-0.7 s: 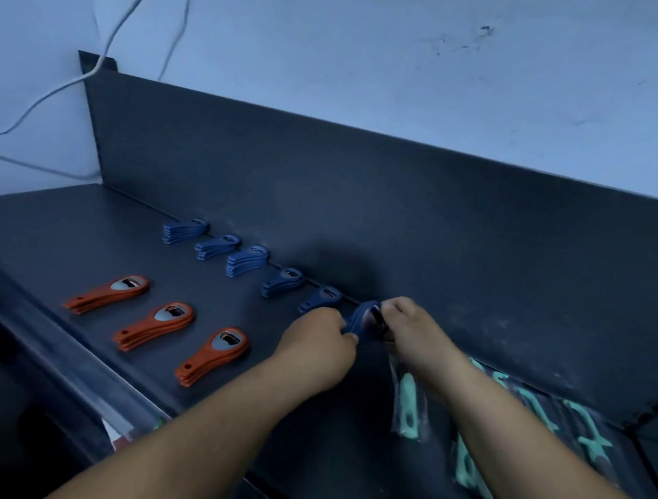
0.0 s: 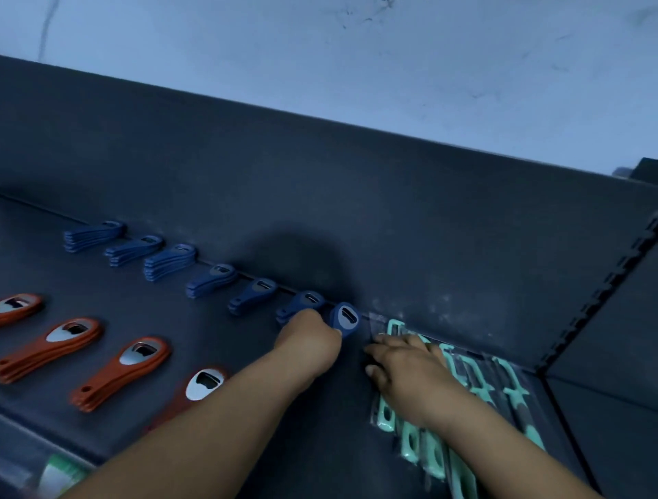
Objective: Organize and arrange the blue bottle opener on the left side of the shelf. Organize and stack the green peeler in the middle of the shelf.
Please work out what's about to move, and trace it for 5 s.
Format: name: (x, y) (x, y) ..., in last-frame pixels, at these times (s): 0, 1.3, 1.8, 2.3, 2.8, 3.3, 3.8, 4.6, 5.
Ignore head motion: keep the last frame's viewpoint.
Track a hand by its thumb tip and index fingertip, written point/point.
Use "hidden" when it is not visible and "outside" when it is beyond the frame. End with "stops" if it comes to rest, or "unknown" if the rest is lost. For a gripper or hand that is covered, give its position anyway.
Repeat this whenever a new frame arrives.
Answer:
blue bottle opener: (342, 322) (365, 329) (361, 338) stops
bunch of wrapped green peelers: (452, 406) (472, 429) (496, 433) (509, 439) (544, 425) (586, 364) (582, 389) (638, 420) (648, 463)
left hand: (335, 329)/(322, 337) (378, 344)/(359, 321) (455, 398)/(407, 356) (482, 399)/(443, 391) (520, 416)/(536, 393) (568, 400)/(552, 332) (558, 393)/(545, 341) (631, 402)/(625, 397) (617, 421)/(573, 364)
right hand: (366, 358)/(359, 342) (400, 339)/(382, 323) (518, 417)/(529, 386) (514, 409)/(527, 394) (524, 424)/(513, 373) (561, 400)/(557, 336) (574, 393)/(554, 335) (620, 403)/(607, 383) (655, 457)/outside

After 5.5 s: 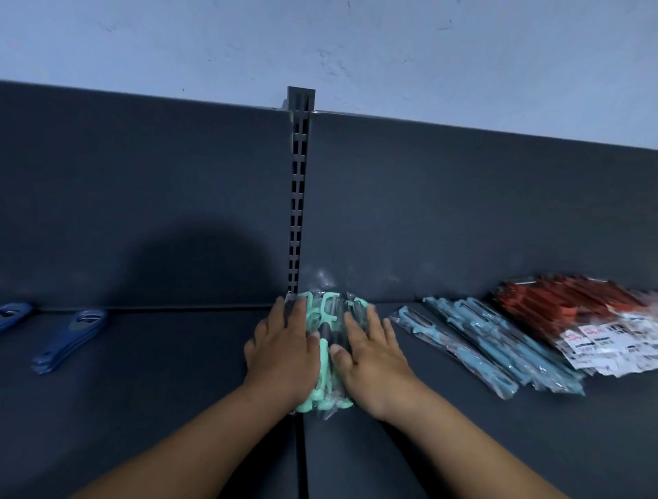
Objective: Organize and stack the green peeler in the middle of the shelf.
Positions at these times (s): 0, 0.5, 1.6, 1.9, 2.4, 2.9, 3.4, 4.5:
bunch of wrapped green peelers: (325, 350) (319, 354) (336, 357) (336, 357) (336, 357) (336, 357) (352, 352) (332, 351)
bunch of wrapped light blue peelers: (488, 345) (488, 345) (442, 337) (442, 341) (447, 340) (445, 338) (459, 341) (459, 341)
left hand: (313, 326)/(300, 292) (316, 331)/(305, 296) (503, 399)/(464, 335) (520, 414)/(460, 337) (489, 394)/(469, 335) (486, 386)/(466, 338) (368, 387)/(335, 301) (368, 417)/(343, 327)
right hand: (333, 342)/(345, 309) (326, 351)/(333, 312) (483, 329)/(487, 304) (479, 345)/(481, 316) (503, 394)/(474, 328) (509, 380)/(470, 331) (377, 372)/(369, 323) (357, 385)/(353, 339)

